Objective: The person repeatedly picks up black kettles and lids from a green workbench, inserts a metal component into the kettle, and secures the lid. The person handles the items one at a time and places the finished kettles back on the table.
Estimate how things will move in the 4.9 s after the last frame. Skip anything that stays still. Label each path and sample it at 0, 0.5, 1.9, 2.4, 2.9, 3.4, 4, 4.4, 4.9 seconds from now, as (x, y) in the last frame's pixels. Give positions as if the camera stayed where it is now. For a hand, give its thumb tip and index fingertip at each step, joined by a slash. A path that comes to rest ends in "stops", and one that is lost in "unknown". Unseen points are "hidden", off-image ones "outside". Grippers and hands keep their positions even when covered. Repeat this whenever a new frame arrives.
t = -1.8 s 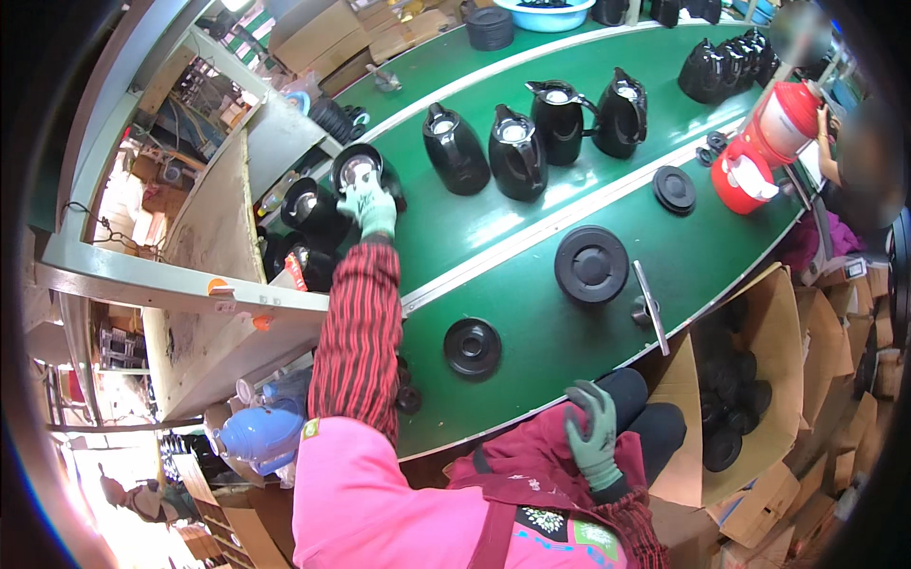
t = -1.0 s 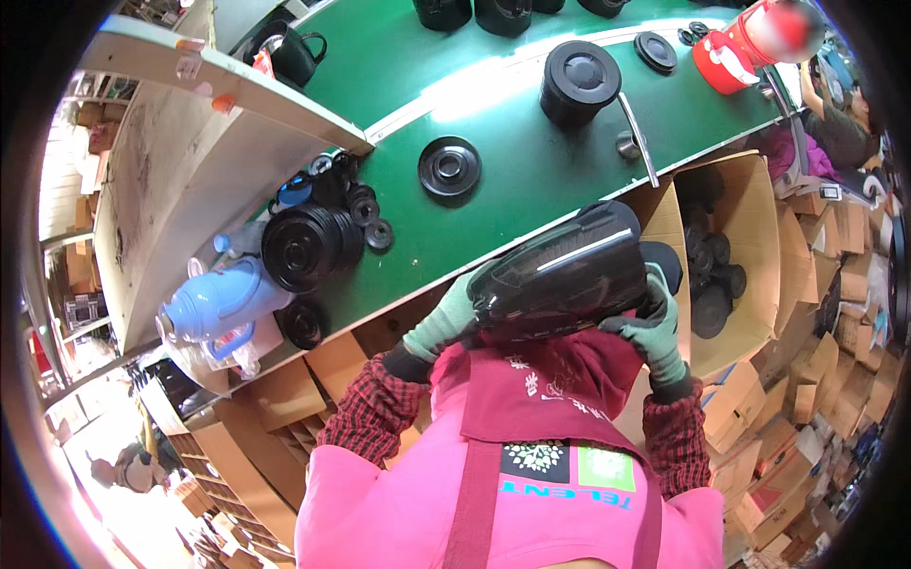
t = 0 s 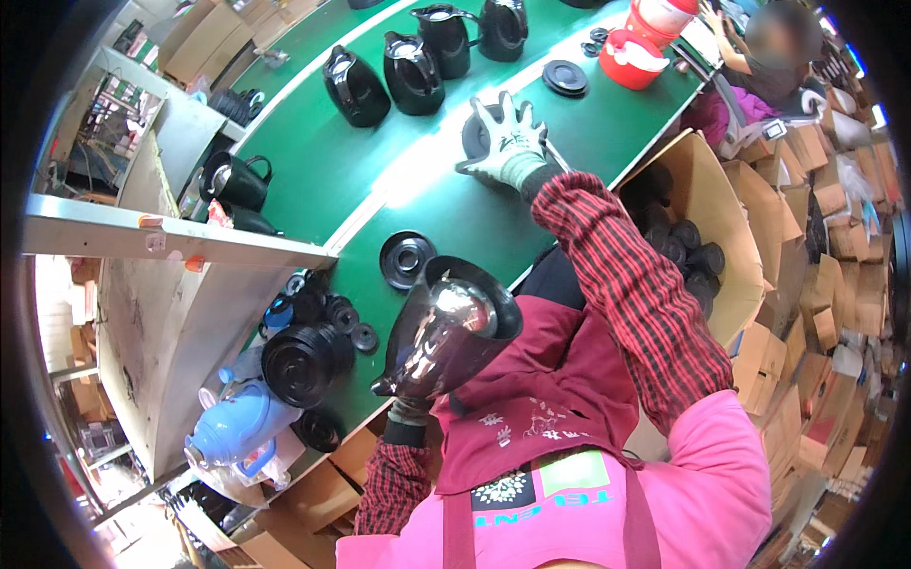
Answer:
black kettle: (447, 330) (477, 320) (532, 362) (546, 370) (584, 379) (585, 369) (591, 355) (611, 361) (616, 377)
round black screw lid: (490, 131) (546, 294) (612, 339) (616, 348) (664, 362) (651, 346) hidden hidden hidden
left hand: (433, 352)/(439, 327) (461, 349)/(463, 315) (465, 363)/(471, 329) (485, 348)/(482, 308) (499, 352)/(504, 327) (509, 341)/(502, 298) (558, 365)/(560, 280) (615, 414)/(611, 372) (623, 422)/(620, 391)
right hand: (464, 168)/(475, 99) (540, 372)/(538, 246) (622, 338)/(596, 281) (614, 302)/(573, 296) (665, 335)/(624, 286) (649, 294)/(604, 267) (643, 334)/(616, 303) (599, 348)/(601, 309) (590, 374)/(599, 329)

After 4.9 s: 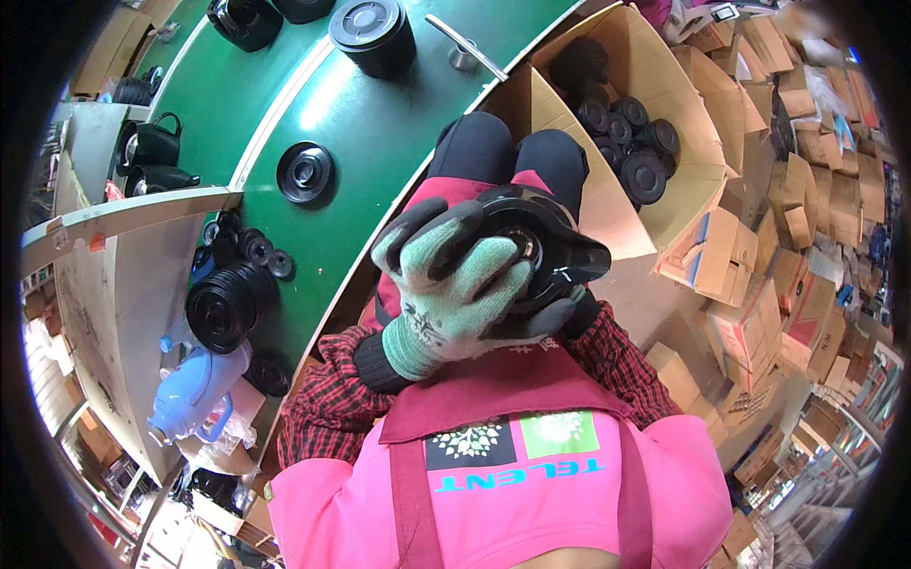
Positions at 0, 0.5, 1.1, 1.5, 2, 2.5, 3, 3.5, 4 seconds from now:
black kettle: (530, 253) (526, 216) (499, 228) (506, 243) stops
round black screw lid: hidden hidden (497, 196) (504, 184) (515, 196) (515, 201) (509, 208) (469, 206) (493, 216)
metal T-handle wrench: (464, 50) (464, 50) (464, 50) (465, 65) (513, 156) (511, 165) (512, 198) (430, 202) (440, 190)
left hand: (546, 311)/(528, 268) (540, 263)/(519, 214) (491, 236)/(469, 149) (480, 193)/(447, 118) (507, 161)/(495, 141) (498, 172)/(486, 155) (472, 120)/(484, 64) (481, 192)/(464, 201) (440, 206)/(441, 169)
right hand: (504, 254)/(508, 199) (572, 207)/(541, 185) (507, 185)/(498, 156) (484, 84)/(490, 77) (522, 160)/(506, 129) (538, 133)/(524, 128) (538, 127)/(521, 108) (396, 173)/(386, 157) (436, 154)/(441, 149)

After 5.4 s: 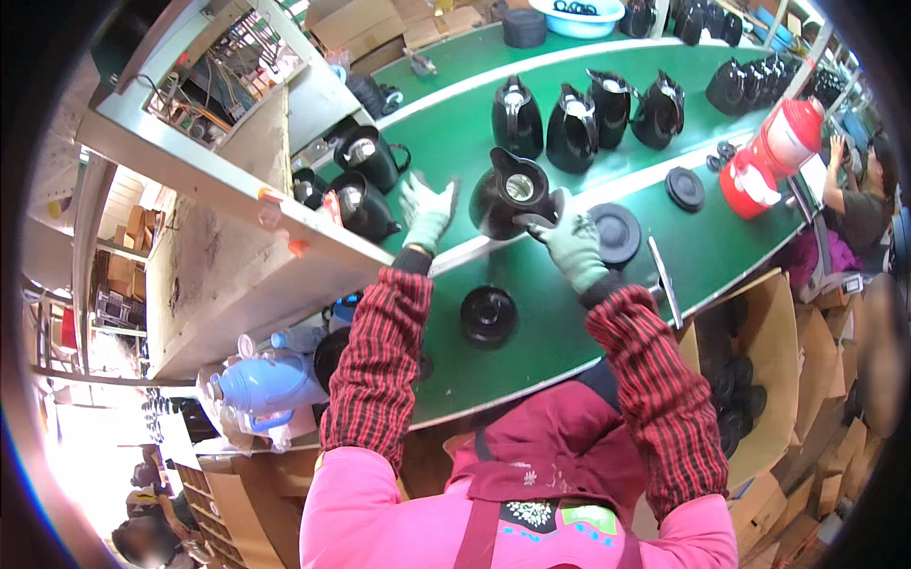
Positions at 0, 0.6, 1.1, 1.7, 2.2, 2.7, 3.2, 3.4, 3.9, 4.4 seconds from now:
black kettle: (512, 196) (530, 161) stops
black kettle: (370, 156) (418, 156) (537, 356) (561, 448) (541, 416) (489, 365) (564, 401) (569, 413) (578, 419) (589, 424)
round black screw lid: (612, 233) (612, 233) (612, 233) (612, 233) (612, 233) (608, 222) (628, 407) (634, 425) (647, 437) (659, 439)
left hand: (446, 177)/(415, 169) (413, 170)/(409, 148) (464, 348)/(451, 312) (510, 438)/(526, 399) (499, 427)/(508, 394) (478, 404)/(483, 372) (525, 413)/(539, 370) (533, 419)/(547, 377) (530, 422)/(546, 380) (522, 410)/(536, 370)
right hand: (520, 227)/(545, 201) (506, 194)/(525, 162) (547, 381)/(552, 342) (628, 471)/(636, 438) (599, 419)/(599, 388) (574, 231)/(601, 186) (595, 459)/(643, 368) (599, 476)/(650, 390) (615, 485)/(674, 403) (642, 489)/(679, 399)

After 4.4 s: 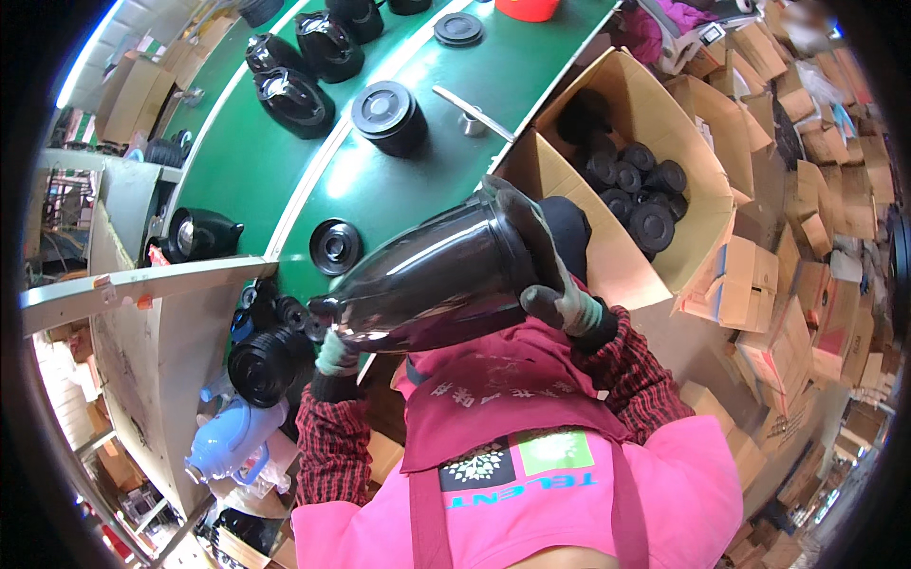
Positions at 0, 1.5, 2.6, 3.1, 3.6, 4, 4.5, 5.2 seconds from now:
black kettle: (427, 279) (460, 289) (497, 312) (485, 302) (475, 269) (550, 266) (518, 295) (521, 312)
round black screw lid: (518, 249) (542, 242) (548, 269) (536, 270) (550, 248) (580, 226) (522, 267) (508, 263)
metal T-handle wrench: (473, 115) (473, 115) (473, 115) (473, 115) (473, 115) (473, 115) (477, 113) (511, 228)
left hand: (381, 307)/(372, 264) (388, 300)/(381, 267) (413, 299)/(423, 255) (419, 295)/(429, 239) (399, 279)/(396, 243) (478, 323)/(478, 251) (517, 319)/(498, 227) (504, 242)/(494, 212)
right hand: (523, 312)/(502, 195) (548, 231)/(520, 182) (551, 238)/(521, 212) (543, 224)/(500, 217) (562, 243)/(532, 210) (584, 230)/(568, 206) (471, 125)/(487, 109) (526, 238)/(505, 195)

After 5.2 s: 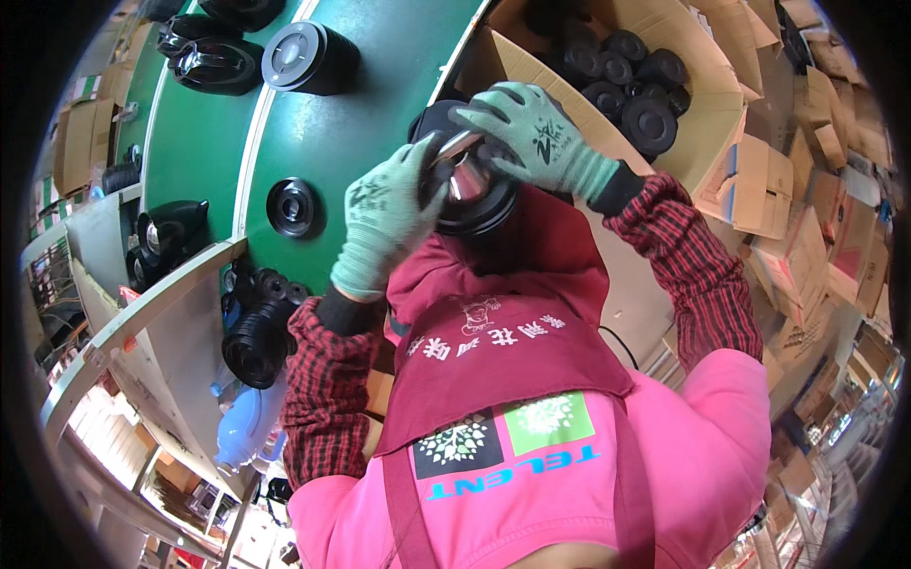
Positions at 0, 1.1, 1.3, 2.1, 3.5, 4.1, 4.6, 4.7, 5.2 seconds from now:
black kettle: (481, 242) (481, 242) (481, 242) (481, 242) (481, 242) (481, 242) (458, 252) (437, 247) (231, 161)
round black screw lid: (470, 192) (474, 216) (486, 220) (441, 214) (459, 244) (480, 211) (469, 264) (451, 262) hidden
metal T-handle wrench: (461, 154) (456, 183) (474, 201) (416, 197) (447, 212) (444, 46) (407, 33) stops
left hand: (454, 173)/(438, 139) (431, 164)/(426, 161) (466, 127)/(474, 98) (452, 198)/(450, 193) (418, 212)/(446, 184) (430, 198)/(401, 125) (443, 308)/(454, 280) (424, 305)/(430, 284) (204, 199)/(219, 177)
right hand: (491, 158)/(453, 113) (528, 109)/(512, 143) (486, 285)/(468, 265) (369, 183)/(346, 164) (458, 206)/(487, 194) (467, 78)/(481, 59) (443, 69)/(446, 42) (449, 100)/(443, 81) (250, 169)/(239, 142)

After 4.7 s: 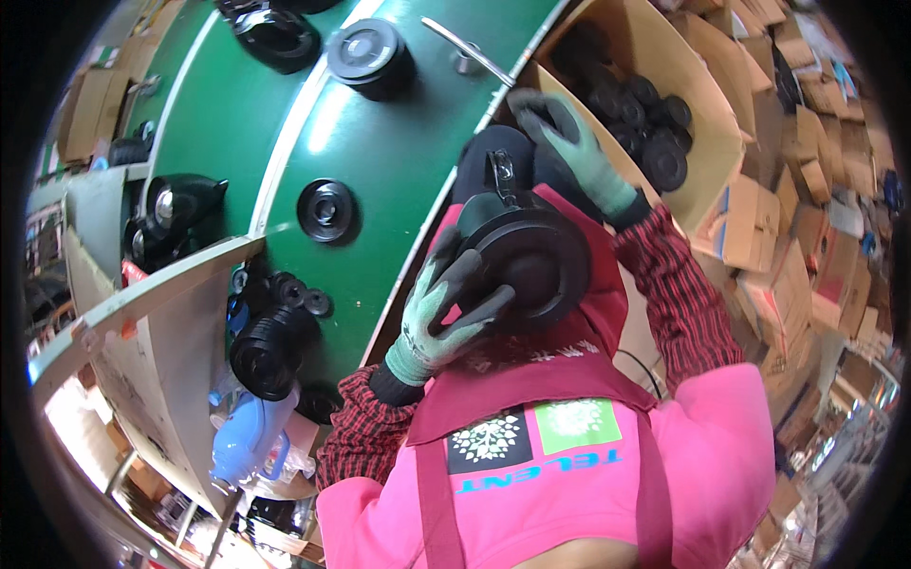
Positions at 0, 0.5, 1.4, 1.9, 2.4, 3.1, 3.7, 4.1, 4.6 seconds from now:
black kettle: (512, 256) (273, 145) (236, 85) stops
black kettle: (185, 203) (185, 203) (338, 207) (446, 273) (423, 281) (397, 253) (433, 260) (422, 285) (457, 257)
round black screw lid: (363, 50) (363, 50) (363, 50) (363, 50) (363, 50) (440, 173) (524, 202) (516, 286) (560, 214)
left hand: (484, 315)/(505, 290) (233, 181)/(249, 163) (350, 278)/(308, 236) (428, 305)/(409, 259) (396, 319)/(411, 294) (376, 285)/(385, 258) (359, 274)/(354, 239) (378, 281)/(381, 251) (354, 286)/(356, 259)
right hand: (522, 122)/(515, 104) (312, 151)/(302, 120) (433, 205)/(406, 189) (539, 233)/(518, 200) (412, 154)/(400, 131) (449, 219)/(425, 116) (515, 192)/(479, 148) (513, 353)/(493, 235) (580, 226)/(529, 154)

